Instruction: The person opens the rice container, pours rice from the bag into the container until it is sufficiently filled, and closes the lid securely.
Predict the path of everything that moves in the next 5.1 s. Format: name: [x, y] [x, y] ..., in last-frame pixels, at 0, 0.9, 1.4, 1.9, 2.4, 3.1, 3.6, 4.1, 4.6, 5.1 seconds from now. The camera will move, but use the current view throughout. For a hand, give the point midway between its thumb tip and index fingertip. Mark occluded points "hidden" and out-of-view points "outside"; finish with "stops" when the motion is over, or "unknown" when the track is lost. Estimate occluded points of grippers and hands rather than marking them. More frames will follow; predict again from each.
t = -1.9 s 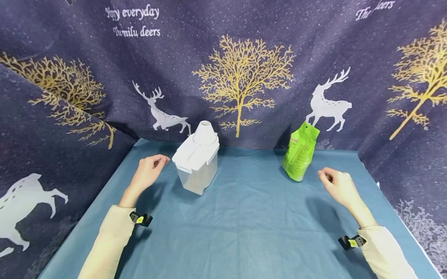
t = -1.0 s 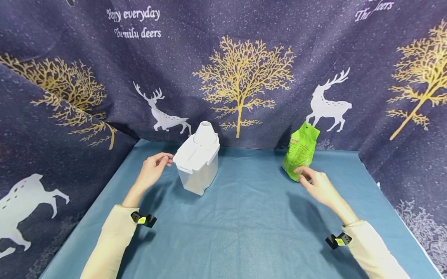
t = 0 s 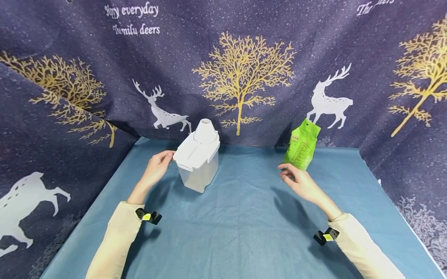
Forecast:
left hand: [172, 153] [172, 151] [173, 150] [173, 150] [174, 149] [176, 146] [179, 144] stops
right hand: [279, 173] [261, 171] [252, 170] [244, 170] [237, 168] [227, 163] [221, 156] [215, 150] stops

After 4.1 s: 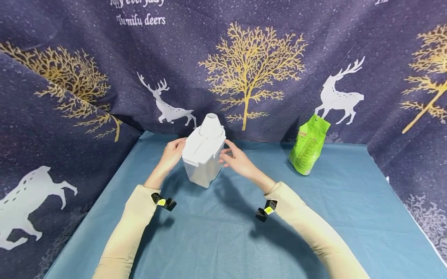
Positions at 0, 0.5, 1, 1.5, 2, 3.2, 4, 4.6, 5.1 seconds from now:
white plastic rice container: [205, 153] [205, 153] [205, 153] [205, 153] [205, 153] [207, 160] [209, 163] [211, 165] [212, 166]
left hand: [185, 138] [185, 139] [185, 139] [186, 138] [186, 138] [189, 146] [190, 148] [191, 157] [191, 160]

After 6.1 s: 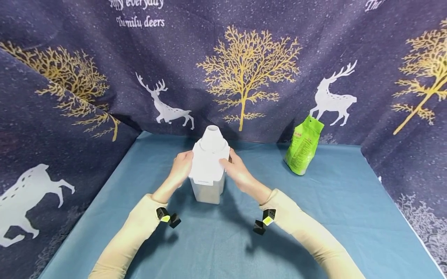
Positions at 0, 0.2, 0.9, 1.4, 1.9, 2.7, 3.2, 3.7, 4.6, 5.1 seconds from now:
white plastic rice container: [209, 167] [210, 167] [216, 170] [222, 172] [229, 176] [236, 178] [241, 180] [246, 181] [254, 183] [254, 183]
left hand: [189, 157] [189, 158] [195, 162] [202, 164] [209, 167] [216, 169] [221, 172] [227, 173] [237, 174] [238, 168]
right hand: [224, 153] [224, 153] [227, 156] [233, 159] [241, 161] [248, 164] [253, 166] [257, 168] [266, 167] [267, 167]

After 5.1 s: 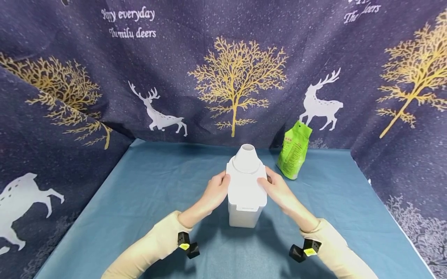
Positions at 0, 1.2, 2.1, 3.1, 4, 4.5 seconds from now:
left hand: [229, 172] [225, 168] [226, 168] [228, 162] [232, 159] [232, 159]

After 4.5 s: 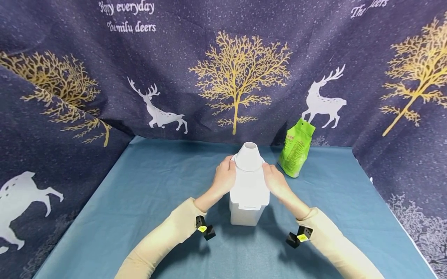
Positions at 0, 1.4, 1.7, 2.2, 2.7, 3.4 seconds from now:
left hand: [234, 158] [233, 158] [232, 162] [245, 175] [251, 182] [251, 183]
right hand: [265, 164] [263, 160] [260, 158] [259, 154] [254, 155] [259, 155]

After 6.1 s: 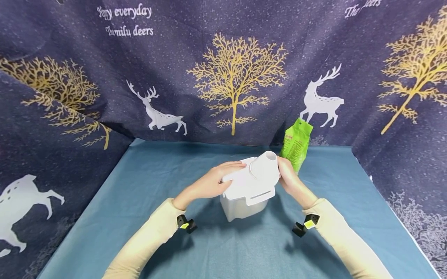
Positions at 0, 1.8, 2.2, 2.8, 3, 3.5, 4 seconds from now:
left hand: [239, 175] [234, 167] [229, 167] [226, 173] [219, 169] stops

